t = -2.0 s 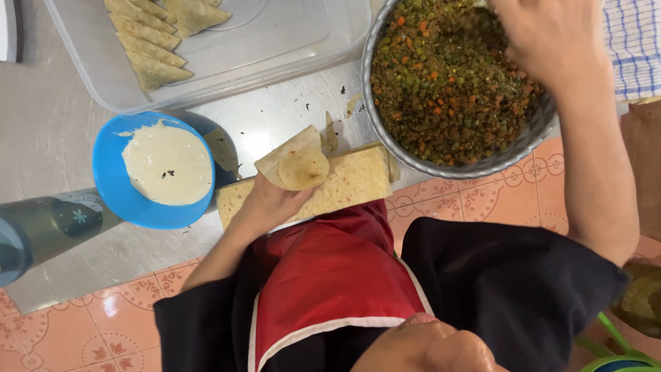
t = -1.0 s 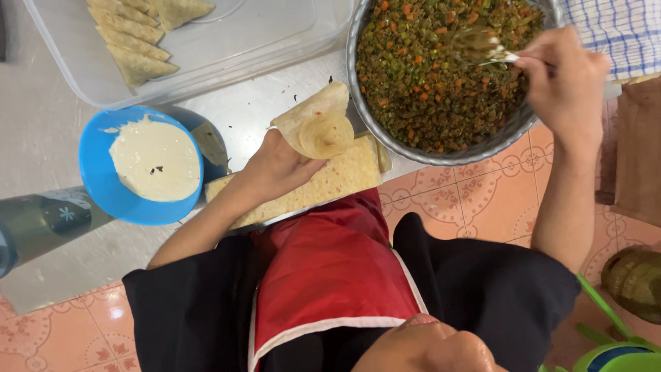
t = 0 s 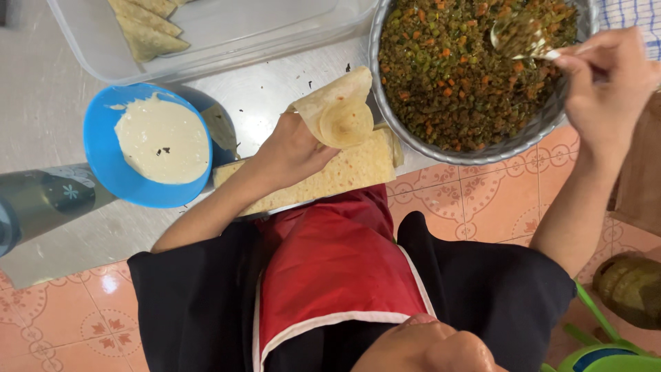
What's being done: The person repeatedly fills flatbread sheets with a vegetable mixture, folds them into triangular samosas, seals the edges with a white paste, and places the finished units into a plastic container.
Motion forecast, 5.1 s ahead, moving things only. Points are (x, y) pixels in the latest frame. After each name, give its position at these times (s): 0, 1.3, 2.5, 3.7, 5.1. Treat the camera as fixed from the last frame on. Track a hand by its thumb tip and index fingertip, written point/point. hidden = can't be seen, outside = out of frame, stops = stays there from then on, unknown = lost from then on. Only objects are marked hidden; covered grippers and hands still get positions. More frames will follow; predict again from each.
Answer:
white plastic spoon: (535, 48) (529, 44) (521, 42) stops
flatbread samosa wrapper: (337, 112) (318, 124) (319, 121) (291, 134) (281, 164)
left hand: (341, 143)/(343, 112) (320, 146)/(320, 112) (316, 160)/(323, 140) (314, 168)/(293, 137) (291, 207)/(249, 166)
right hand: (569, 47)/(583, 47) (558, 60)/(563, 48) (337, 150)/(333, 134) (325, 148)/(337, 92) (305, 163)/(323, 117)

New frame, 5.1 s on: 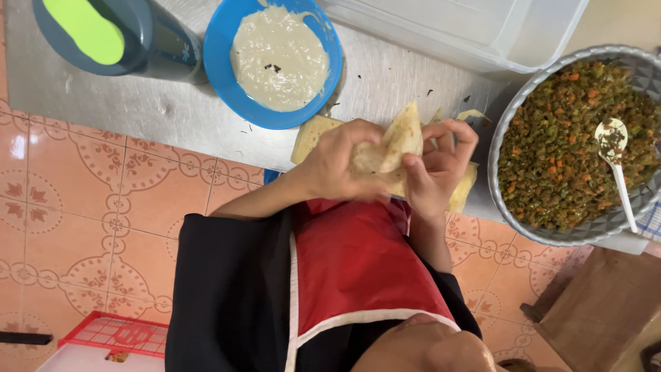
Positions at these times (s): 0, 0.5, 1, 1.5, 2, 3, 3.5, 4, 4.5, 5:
flatbread samosa wrapper: (393, 147) (318, 175) (223, 121) (216, 129) (256, 122) (335, 122) (393, 153) outside outside outside
left hand: (391, 191)/(378, 134) (336, 190)/(351, 145) (271, 141)/(248, 94) (294, 143)/(277, 92) (299, 143)/(293, 86) (350, 140)/(354, 97) (380, 166)/(391, 126) (401, 2)/outside outside unknown
right hand: (404, 156)/(445, 125) (358, 188)/(355, 167) (268, 90)/(260, 38) (236, 82)/(252, 106) (336, 144)/(324, 111) (381, 140)/(411, 104) (418, 141)/(441, 108) (408, 132)/(416, 111) (390, 147)/(392, 127) (399, 147)/(391, 137)

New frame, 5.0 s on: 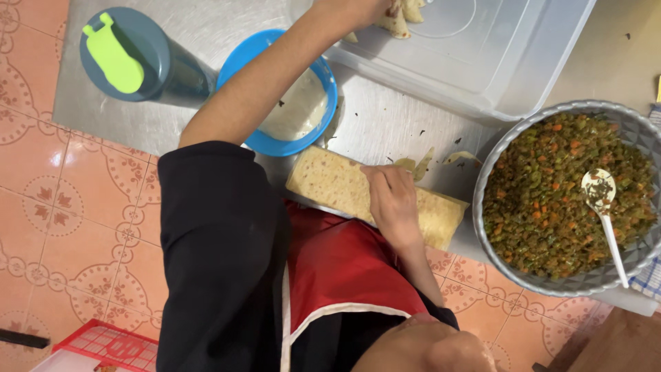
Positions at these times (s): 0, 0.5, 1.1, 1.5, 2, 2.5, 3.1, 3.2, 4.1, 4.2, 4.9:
white plastic spoon: (603, 211) (603, 211) (603, 211) (603, 211) (603, 211) (603, 211) (603, 211) (603, 211) (603, 211) (603, 211) (594, 195)
flatbread samosa wrapper: (397, 23) (397, 30) (381, 13) stops
flatbread samosa wrapper: (353, 190) (353, 190) (366, 196) (335, 193) (337, 163) (334, 172) (318, 186) (316, 188) (271, 202) (288, 204) (383, 156)
right hand: (375, 180)/(367, 170) (422, 216)/(437, 210) (387, 213)/(399, 204) (366, 203)/(390, 192) (354, 171)/(389, 136) (359, 170)/(394, 143) (319, 206)/(339, 152) (319, 198)/(341, 156) (295, 200)/(276, 191) (289, 205)/(278, 195) (604, 230)/(627, 210)

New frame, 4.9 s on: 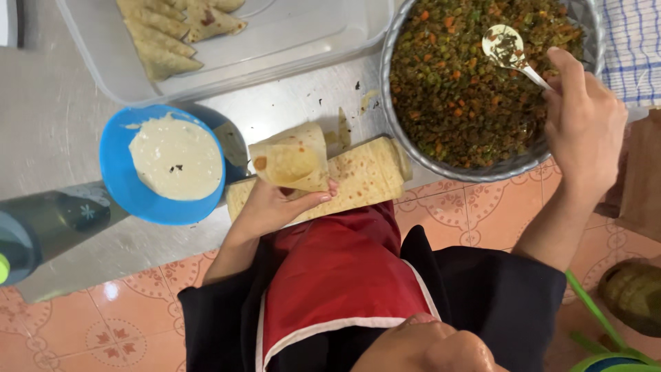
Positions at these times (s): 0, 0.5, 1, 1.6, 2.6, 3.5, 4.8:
white plastic spoon: (521, 64) (514, 41) (535, 76) (543, 73) (582, 58) (516, 55) (516, 55)
flatbread samosa wrapper: (292, 160) (303, 142) (338, 131) (410, 84) (465, 52) (330, 143) (295, 130)
left hand: (326, 195)/(326, 181) (336, 181)/(335, 157) (360, 169)/(359, 149) (398, 108)/(400, 92) (451, 103)/(461, 44) (310, 147)/(301, 132) (320, 169)/(308, 143)
right hand: (554, 89)/(559, 58) (566, 40)/(546, 37) (590, 84)/(583, 86) (605, 87)/(607, 85) (611, 112)/(616, 98) (361, 156)/(350, 132) (343, 152)/(347, 98)

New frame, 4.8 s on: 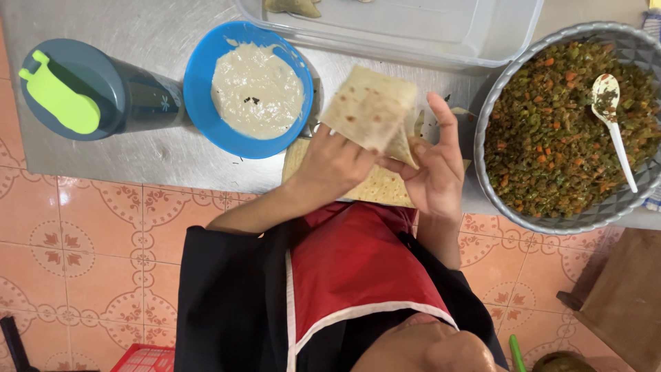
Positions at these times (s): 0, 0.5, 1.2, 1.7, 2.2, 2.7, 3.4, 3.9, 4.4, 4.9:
flatbread samosa wrapper: (374, 112) (396, 123) (383, 147) (320, 172) (233, 156) (271, 141) (333, 125) (332, 126) (361, 134) (363, 158)
left hand: (383, 158)/(384, 129) (386, 141)/(387, 123) (369, 185)/(362, 158) (322, 189)/(319, 150) (238, 177)/(217, 148) (289, 164)/(269, 124) (335, 152)/(317, 103) (340, 151)/(323, 108) (362, 154)/(370, 126) (359, 167)/(358, 141)
right hand: (413, 149)/(433, 99) (405, 147)/(447, 109) (383, 161)/(409, 121) (345, 179)/(346, 152) (261, 122)/(250, 96) (261, 93)/(269, 125) (345, 168)/(347, 134) (383, 145)/(372, 137) (385, 143)/(408, 114) (390, 165)/(409, 127)

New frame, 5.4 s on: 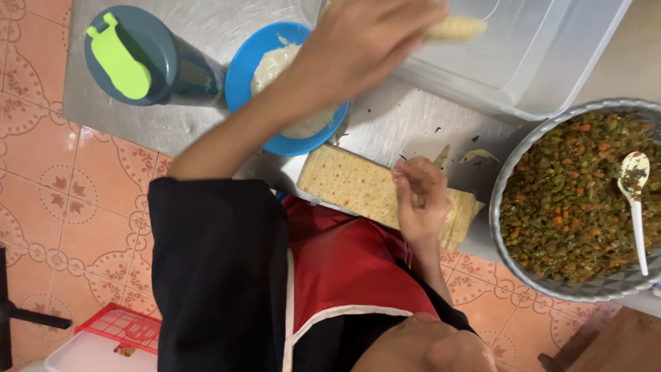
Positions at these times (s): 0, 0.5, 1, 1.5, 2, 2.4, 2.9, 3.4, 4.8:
flatbread samosa wrapper: (450, 29) outside (417, 1) outside stops
left hand: (413, 51)/(427, 21) (406, 22)/(422, 6) (401, 5)/outside (297, 70)/(296, 64) (298, 66)/(302, 60) (301, 66)/(302, 55) (299, 68)/(295, 63) (290, 86)/(294, 89) (282, 141)/(300, 149)
right hand: (403, 177)/(419, 160) (400, 181)/(409, 164) (400, 177)/(407, 162) (397, 171)/(405, 154) (397, 172)/(406, 156) (398, 171)/(406, 156) (397, 171)/(404, 155) (394, 168)/(403, 151) (449, 214)/(469, 203)

